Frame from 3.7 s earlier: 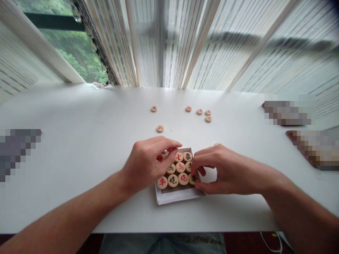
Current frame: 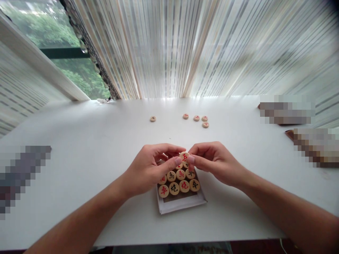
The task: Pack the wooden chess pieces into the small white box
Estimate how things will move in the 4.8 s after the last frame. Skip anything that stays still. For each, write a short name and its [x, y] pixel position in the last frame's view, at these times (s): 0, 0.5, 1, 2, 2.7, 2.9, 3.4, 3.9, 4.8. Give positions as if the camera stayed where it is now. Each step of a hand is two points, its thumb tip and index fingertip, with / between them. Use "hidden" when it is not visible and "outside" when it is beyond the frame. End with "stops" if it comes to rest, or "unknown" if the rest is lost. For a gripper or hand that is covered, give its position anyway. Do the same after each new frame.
left hand: [185, 161]/[188, 156] [187, 163]/[190, 159] [185, 161]/[188, 157] [193, 173]/[189, 157] [192, 162]/[187, 153] [194, 171]/[188, 153] [189, 167]/[186, 152] [188, 161]/[185, 146] [192, 169]/[188, 149]
right hand: [183, 167]/[187, 168] [182, 167]/[185, 164] [183, 174]/[185, 159] [184, 168]/[183, 160] [186, 171]/[183, 152] [187, 171]/[184, 154] [188, 168]/[187, 153] [185, 167]/[182, 146] [184, 159]/[188, 167]

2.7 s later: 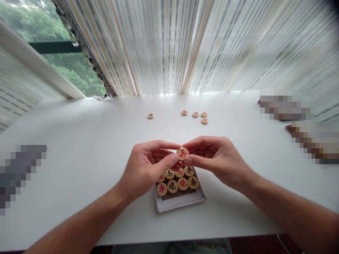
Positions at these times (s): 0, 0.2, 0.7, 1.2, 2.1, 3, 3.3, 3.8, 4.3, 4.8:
round wooden chess piece with red 兵 character: [183, 154] [183, 154] [183, 152] [181, 150] [183, 154] [185, 156] [187, 160] [188, 161] [182, 154] [183, 161]
left hand: [189, 161]/[184, 151] [192, 169]/[186, 151] [187, 166]/[184, 150] [186, 159]/[182, 144] [190, 168]/[186, 147] [190, 168]/[189, 152] [190, 169]/[192, 154] [192, 173]/[194, 156] [182, 160]/[182, 154] [179, 163]/[183, 165]
right hand: [183, 170]/[180, 150] [184, 170]/[182, 152] [185, 167]/[184, 151] [183, 165]/[180, 144] [182, 157]/[185, 165] [184, 167]/[183, 162] [181, 176]/[187, 165] [180, 171]/[185, 168] [183, 161]/[176, 157] [182, 170]/[178, 160]

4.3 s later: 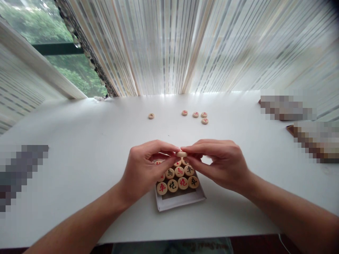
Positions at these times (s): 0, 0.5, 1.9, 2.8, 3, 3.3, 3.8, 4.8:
round wooden chess piece with red 兵 character: [182, 154] [183, 161] [166, 205] [166, 202] stops
left hand: [182, 159]/[182, 153] [179, 162]/[183, 164] [161, 147]/[173, 146] [161, 146]/[173, 146] [160, 145]/[173, 146] [160, 144]/[172, 145] [154, 139]/[164, 137] [158, 144]/[168, 140]
right hand: [183, 161]/[176, 157] [183, 169]/[178, 160] [167, 206]/[162, 204] [170, 214]/[172, 216] [168, 215]/[167, 216] [170, 216]/[173, 218] [181, 174]/[179, 182] [201, 125]/[205, 125]

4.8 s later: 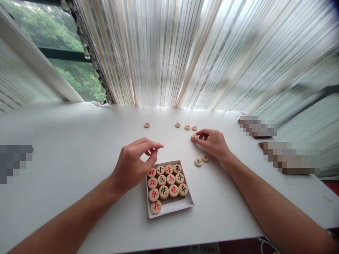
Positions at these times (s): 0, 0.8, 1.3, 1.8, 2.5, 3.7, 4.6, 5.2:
round wooden chess piece with red 兵 character: [194, 137] [176, 164] [175, 164] [174, 165] [178, 163] [179, 168] [175, 164] [175, 159]
left hand: [154, 151]/[163, 148] [174, 163]/[175, 162] [178, 168]/[178, 164] [178, 166]/[180, 164] [183, 172]/[179, 154] [179, 171]/[185, 162] [180, 171]/[180, 156] [179, 170]/[178, 151]
right hand: [192, 137]/[195, 137] [177, 173]/[176, 159] [177, 164]/[173, 159] [175, 167]/[171, 158] [174, 177]/[174, 159] [174, 181]/[178, 165] [174, 171]/[174, 158] [176, 168]/[175, 153]

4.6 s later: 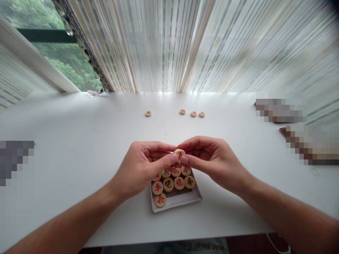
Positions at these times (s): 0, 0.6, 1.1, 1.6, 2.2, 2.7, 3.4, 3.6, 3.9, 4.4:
round wooden chess piece with red 兵 character: [180, 156] [179, 150] [179, 149] [179, 151] [181, 160] [181, 157] [182, 162] [182, 159] [180, 158] [179, 155]
left hand: [186, 164]/[184, 147] [184, 163]/[182, 141] [183, 161]/[182, 143] [183, 161]/[182, 146] [188, 170]/[196, 154] [187, 169]/[191, 149] [187, 171]/[195, 151] [185, 168]/[191, 153] [184, 165]/[187, 151] [181, 162]/[183, 155]
right hand: [177, 165]/[178, 150] [180, 160]/[179, 143] [179, 160]/[176, 145] [179, 156]/[180, 164] [175, 170]/[185, 170] [180, 169]/[178, 161] [177, 171]/[183, 170] [179, 174]/[178, 165] [184, 161]/[178, 157] [182, 155]/[178, 162]

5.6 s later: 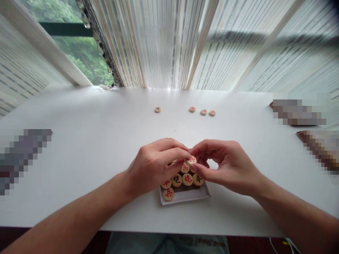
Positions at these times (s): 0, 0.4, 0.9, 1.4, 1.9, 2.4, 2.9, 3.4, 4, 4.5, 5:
round wooden chess piece with red 兵 character: [191, 161] [177, 191] [169, 195] stops
left hand: [185, 159]/[192, 162] [164, 138]/[174, 133] [166, 139]/[179, 137] [167, 139]/[179, 137] [167, 139]/[179, 137] [167, 139]/[180, 137] [167, 139]/[179, 137] [167, 139]/[180, 138] [167, 139]/[177, 138] [169, 142]/[179, 142] [168, 141]/[178, 141]
right hand: [188, 169]/[188, 162] [181, 194]/[182, 192] [174, 199]/[172, 198] [171, 198]/[175, 202] [173, 197]/[172, 200] [172, 198]/[168, 198] [168, 203]/[164, 186] [172, 200]/[169, 202] [190, 162]/[191, 168] [199, 149]/[211, 165] [206, 130]/[210, 145]

